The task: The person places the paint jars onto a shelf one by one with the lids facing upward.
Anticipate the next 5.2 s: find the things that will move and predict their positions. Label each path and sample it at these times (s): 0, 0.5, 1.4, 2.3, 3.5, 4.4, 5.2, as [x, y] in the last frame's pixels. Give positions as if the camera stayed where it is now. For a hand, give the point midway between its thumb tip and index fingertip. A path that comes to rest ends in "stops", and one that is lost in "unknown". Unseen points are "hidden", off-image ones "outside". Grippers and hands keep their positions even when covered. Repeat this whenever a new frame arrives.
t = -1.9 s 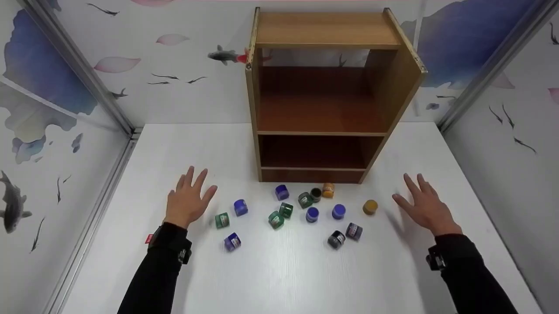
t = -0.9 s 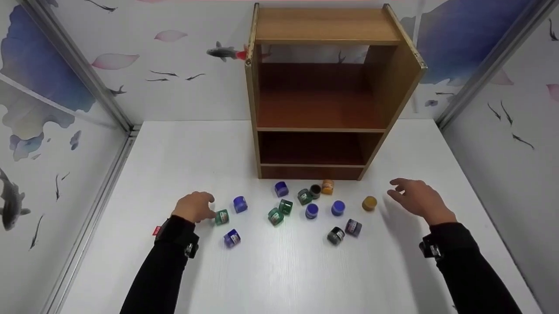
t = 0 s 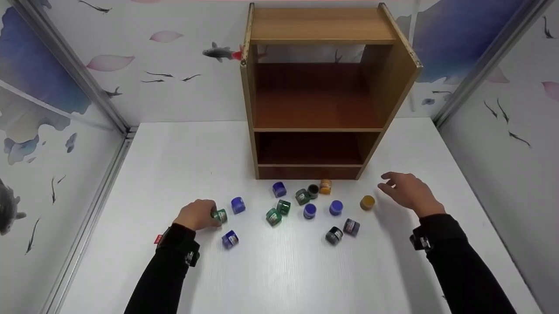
green paint jar: [219, 216] [220, 212] [221, 202] [248, 181] [274, 119] hidden [265, 109]
left hand: [223, 221] [225, 214] [229, 199] [256, 179] [276, 118] [271, 107] [277, 127]
right hand: [383, 183] [378, 170] [374, 145] stops

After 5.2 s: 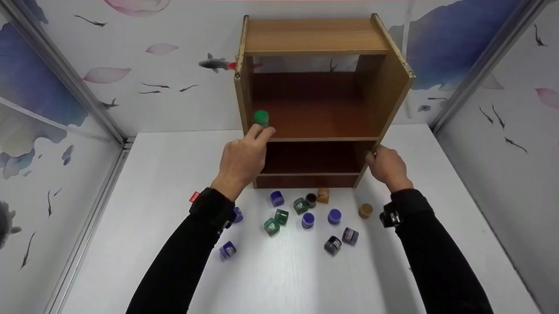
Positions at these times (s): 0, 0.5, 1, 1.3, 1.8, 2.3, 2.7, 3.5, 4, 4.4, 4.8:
dark blue paint jar: [228, 250] [228, 250] [228, 250] [228, 250] [228, 250] [228, 247] [227, 246] [232, 243] [235, 240] [237, 236] [243, 230]
left hand: [273, 137] [255, 187] [245, 219] [240, 240] [237, 251] [233, 252] [232, 248] [238, 242] [242, 237] [244, 231] [250, 224]

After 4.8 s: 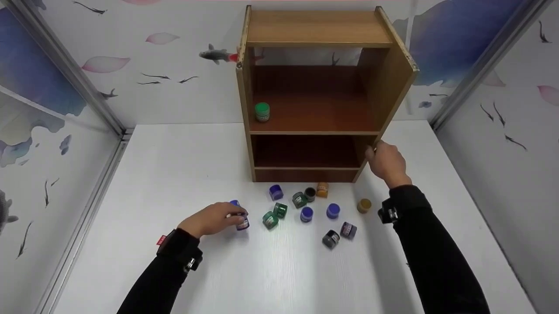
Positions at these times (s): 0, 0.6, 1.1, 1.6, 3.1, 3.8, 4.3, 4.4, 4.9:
dark blue paint jar: [242, 222] [249, 212] [258, 202] [266, 190] [285, 125] [282, 113] stops
left hand: [250, 217] [258, 208] [267, 198] [276, 187] [293, 122] [291, 108] stops

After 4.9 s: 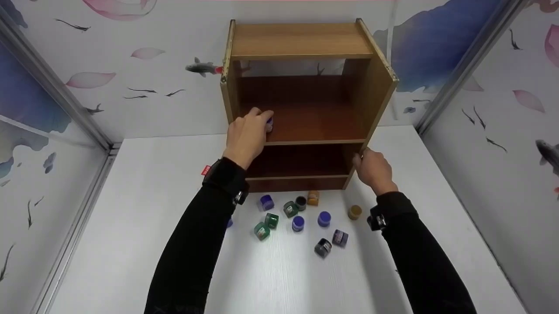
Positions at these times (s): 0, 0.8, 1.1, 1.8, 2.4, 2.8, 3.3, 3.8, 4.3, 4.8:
left hand: [274, 120] [279, 116] [279, 115] [271, 177] [238, 206] [231, 210] [230, 213] stops

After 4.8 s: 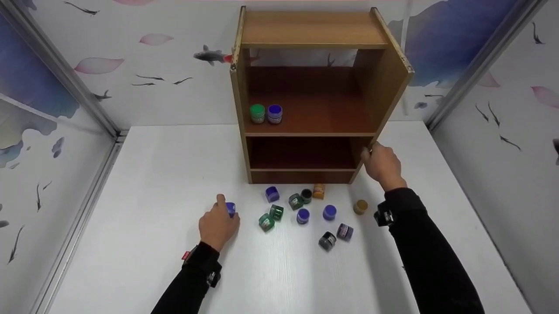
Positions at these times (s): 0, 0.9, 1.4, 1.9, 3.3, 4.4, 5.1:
light blue paint jar: [230, 208] [229, 208] [231, 206] [231, 205] [240, 198] [267, 172] [290, 143]
left hand: [234, 206] [232, 209] [236, 205] [235, 199] [249, 193] [277, 168] [299, 139]

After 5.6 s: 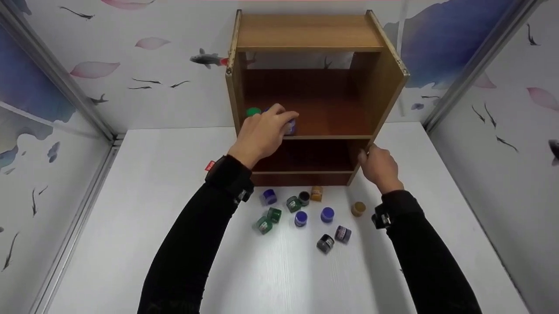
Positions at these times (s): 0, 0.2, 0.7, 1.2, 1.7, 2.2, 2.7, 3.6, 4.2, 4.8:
left hand: [299, 122] [300, 119] [300, 117] [300, 115] [300, 114] [279, 184] [269, 220] [271, 226] stops

